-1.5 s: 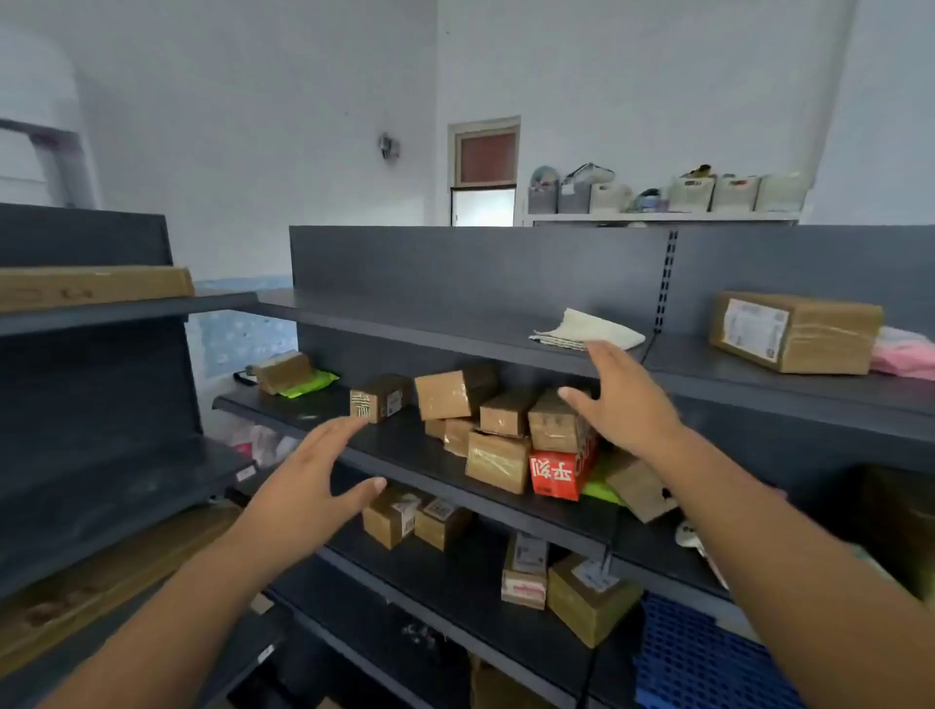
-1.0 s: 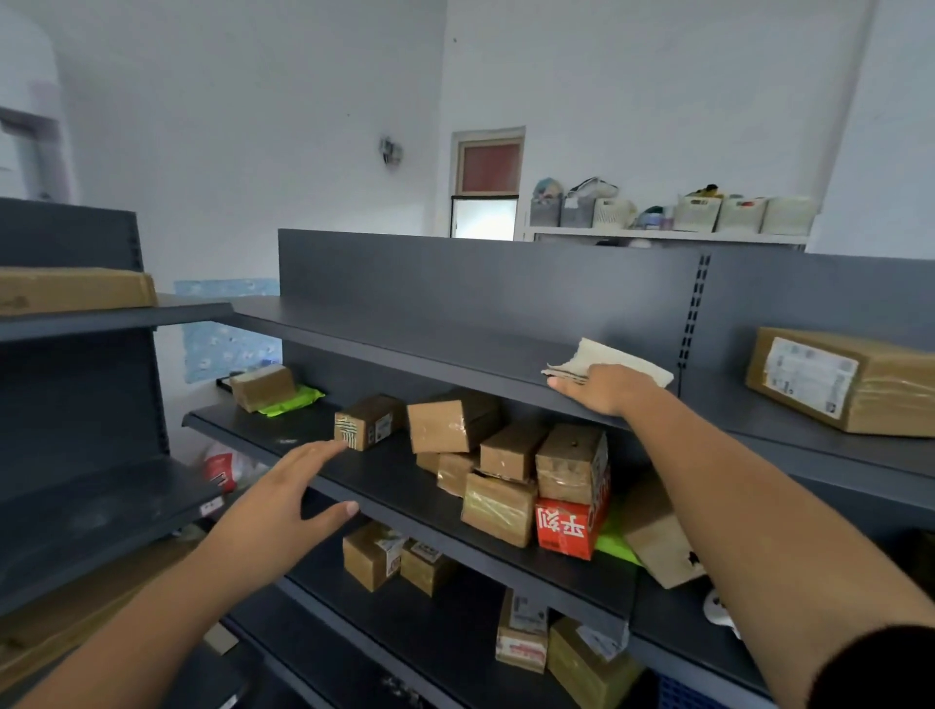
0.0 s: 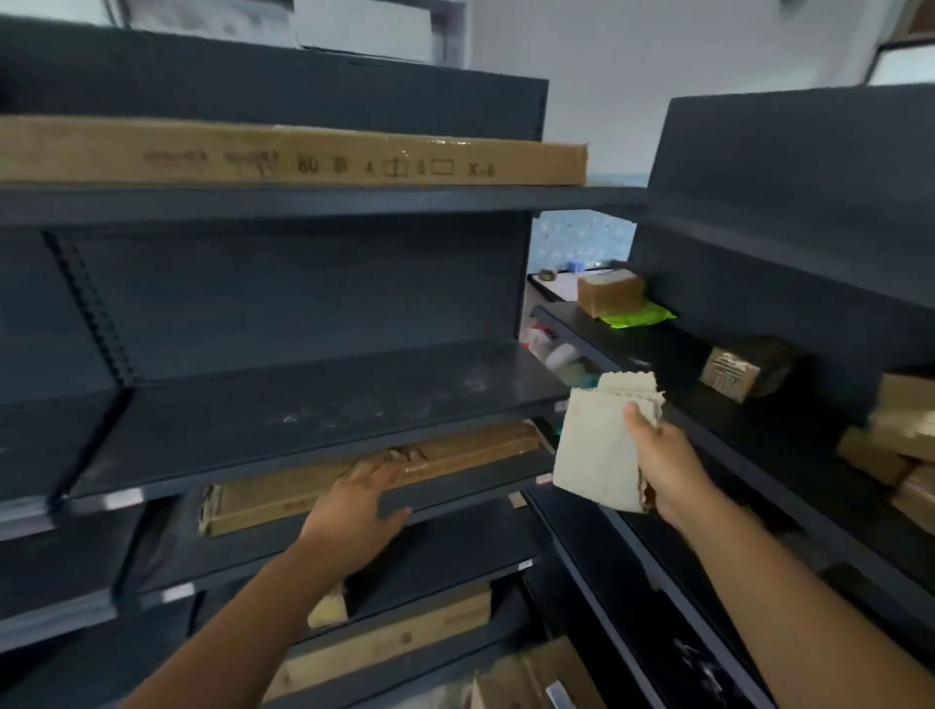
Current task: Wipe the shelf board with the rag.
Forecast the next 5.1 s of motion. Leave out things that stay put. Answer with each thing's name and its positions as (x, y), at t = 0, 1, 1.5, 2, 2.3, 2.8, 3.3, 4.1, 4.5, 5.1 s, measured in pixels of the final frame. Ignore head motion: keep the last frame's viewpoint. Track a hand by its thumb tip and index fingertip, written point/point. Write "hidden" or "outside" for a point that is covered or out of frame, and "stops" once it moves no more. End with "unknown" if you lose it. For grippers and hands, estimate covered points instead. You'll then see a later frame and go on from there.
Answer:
off-white folded rag: (605, 441) (498, 376) (390, 345) (475, 351) (311, 360) (472, 310) (246, 364) (369, 388) (166, 380) (333, 395)
left hand: (412, 503)/(402, 452) (308, 480)/(312, 451) (301, 470)/(309, 446) (300, 466)/(307, 447) (299, 461)/(308, 447) (297, 460)/(310, 446) (232, 484)/(250, 459) (126, 502)/(142, 491) (122, 496)/(141, 475) (117, 493)/(136, 480)
right hand: (626, 405)/(613, 416) (482, 407)/(483, 394) (398, 337)/(392, 342) (459, 364)/(463, 362) (318, 365)/(317, 371) (467, 327)/(470, 322) (237, 372)/(237, 376) (358, 412)/(363, 407) (185, 373)/(183, 376) (319, 418)/(323, 409)

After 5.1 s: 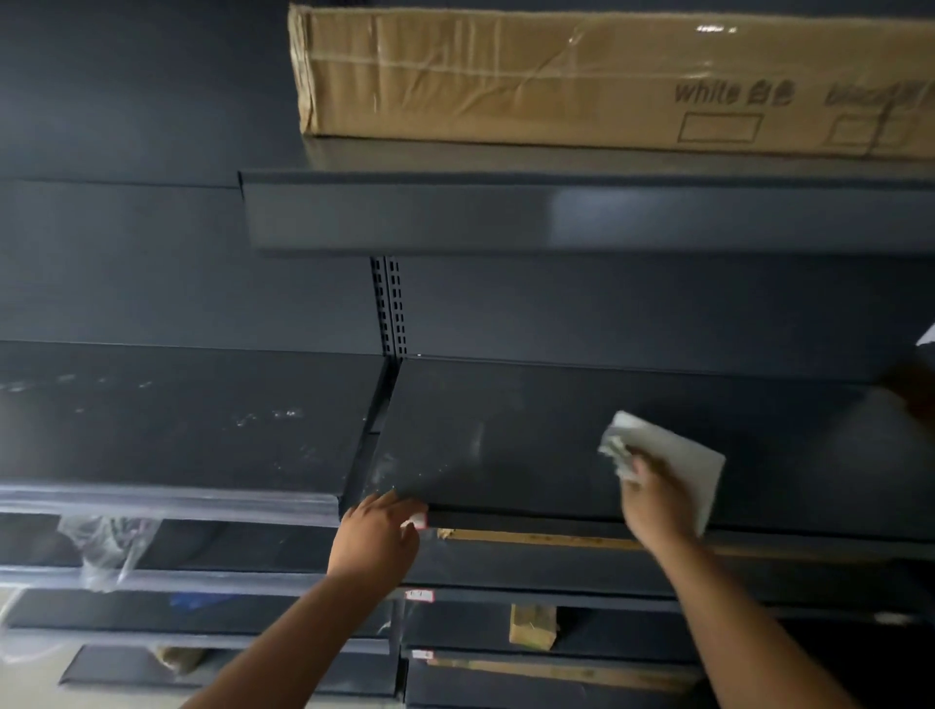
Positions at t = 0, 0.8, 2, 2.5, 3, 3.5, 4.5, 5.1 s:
off-white folded rag: (666, 462) (493, 378) (483, 384) (385, 335) (399, 413) (147, 380) (23, 398) (318, 381)
left hand: (410, 523)/(425, 506) (239, 504)/(252, 489) (198, 494)/(220, 496) (204, 492)/(222, 495) (177, 526)/(210, 485) (2, 499)/(43, 483) outside outside
right hand: (628, 478)/(628, 462) (497, 375)/(499, 364) (450, 393)/(455, 389) (412, 318)/(408, 314) (370, 437)/(378, 417) (154, 374)/(163, 365) (35, 378)/(16, 385) (280, 397)/(288, 387)

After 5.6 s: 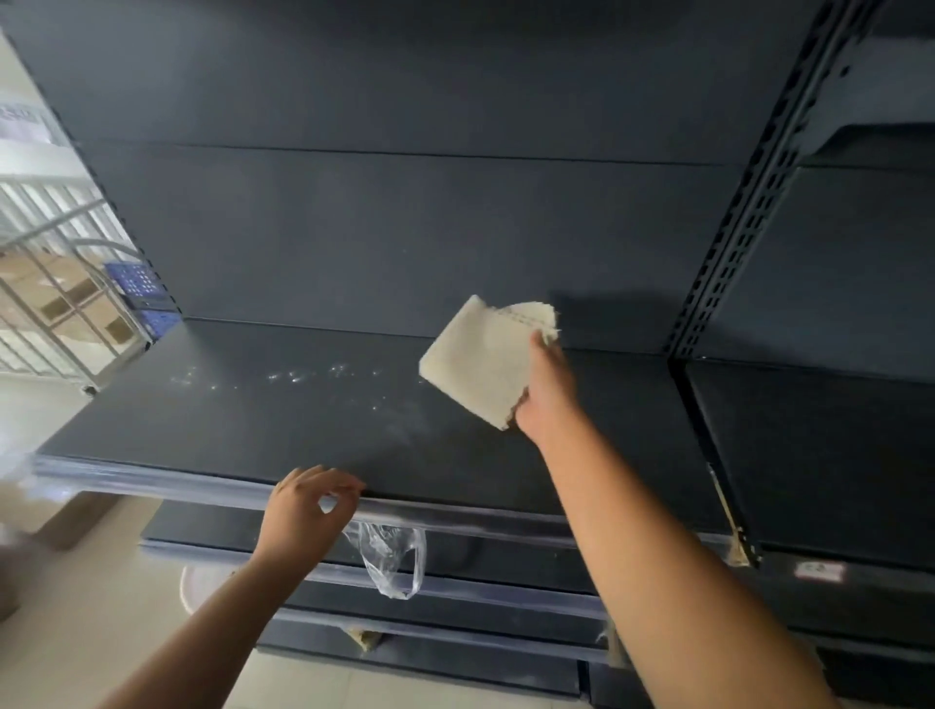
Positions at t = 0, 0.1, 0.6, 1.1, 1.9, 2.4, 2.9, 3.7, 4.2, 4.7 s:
off-white folded rag: (488, 358) (579, 339) (491, 428) (286, 382) (263, 363) (365, 338) (316, 415) (196, 300) (57, 356) (102, 296)
left hand: (354, 493)/(363, 489) (351, 494)/(362, 490) (276, 507)/(293, 482) (164, 484)/(184, 477) (169, 473)/(182, 476) (175, 480)/(186, 476) (72, 463)/(93, 471) (3, 477)/(11, 476) outside outside
right hand: (529, 330)/(515, 326) (604, 321)/(592, 312) (444, 441)/(457, 440) (326, 361)/(317, 358) (228, 373)/(236, 362) (377, 321)/(370, 318) (285, 418)/(293, 427) (191, 315)/(203, 316) (42, 353)/(58, 358) (101, 316)/(113, 321)

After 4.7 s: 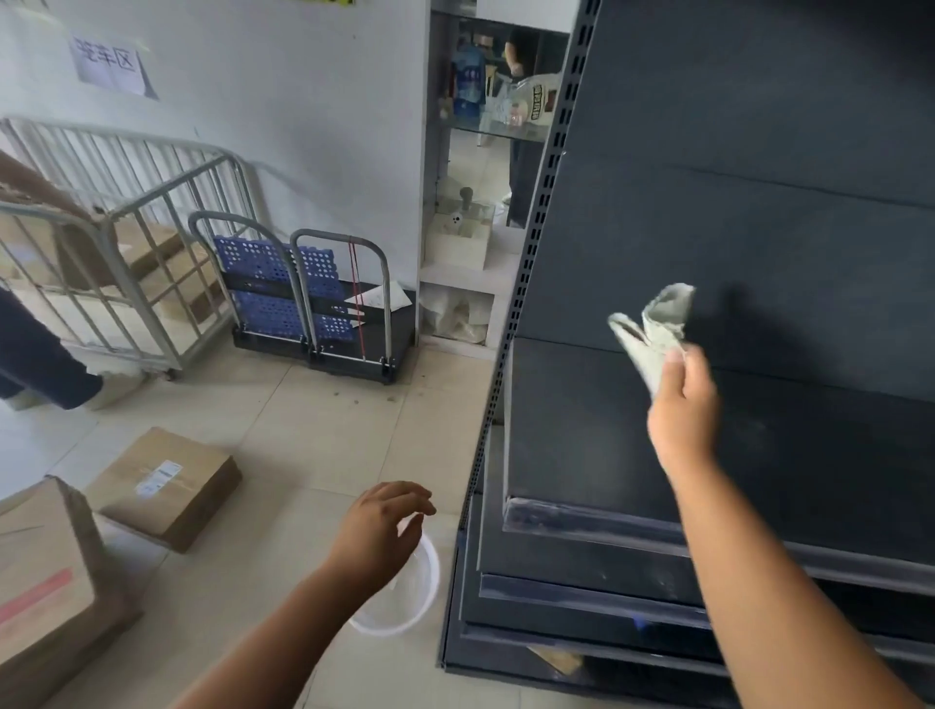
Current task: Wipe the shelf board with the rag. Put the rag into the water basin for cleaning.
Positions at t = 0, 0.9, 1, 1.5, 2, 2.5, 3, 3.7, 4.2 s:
off-white folded rag: (653, 333) (357, 520) (361, 531) (362, 545) (324, 500) (322, 476) (345, 460) (373, 518) (385, 573)
left hand: (417, 519)/(432, 516) (294, 504)/(330, 510) (287, 509)/(339, 514) (335, 540)/(325, 511) (291, 500)/(291, 491) (290, 474)/(290, 472) (312, 452)/(311, 450) (352, 517)/(348, 515) (366, 571)/(368, 570)
right hand: (673, 358)/(656, 361) (403, 464)/(377, 469) (406, 470)/(381, 477) (402, 550)/(391, 524) (357, 505)/(355, 489) (351, 483)/(349, 477) (376, 471)/(375, 464) (393, 528)/(391, 523) (400, 579)/(399, 579)

